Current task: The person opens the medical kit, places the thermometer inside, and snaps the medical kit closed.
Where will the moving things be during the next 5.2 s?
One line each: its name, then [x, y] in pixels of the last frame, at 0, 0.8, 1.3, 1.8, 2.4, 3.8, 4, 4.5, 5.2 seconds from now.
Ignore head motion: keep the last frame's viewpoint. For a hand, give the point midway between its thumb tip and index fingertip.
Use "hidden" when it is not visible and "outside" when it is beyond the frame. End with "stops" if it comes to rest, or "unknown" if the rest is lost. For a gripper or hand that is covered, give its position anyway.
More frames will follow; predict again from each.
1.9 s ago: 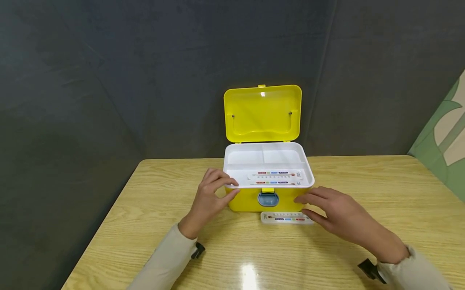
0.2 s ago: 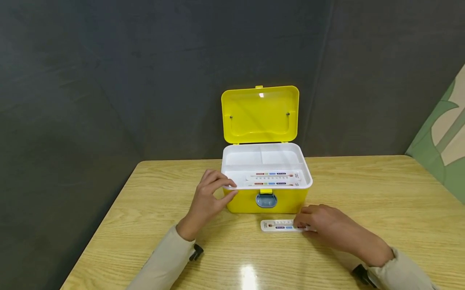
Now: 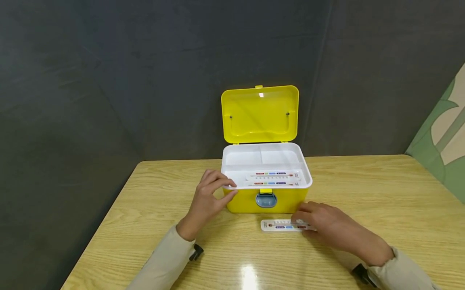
white thermometer: [288, 225] [288, 227] [288, 227] [287, 228] [287, 229] [288, 221] [288, 221] [289, 217] [290, 209]
right hand: [303, 229] [301, 228] [299, 228] [298, 229] [298, 227] [301, 220] [302, 220] [301, 217] [305, 210]

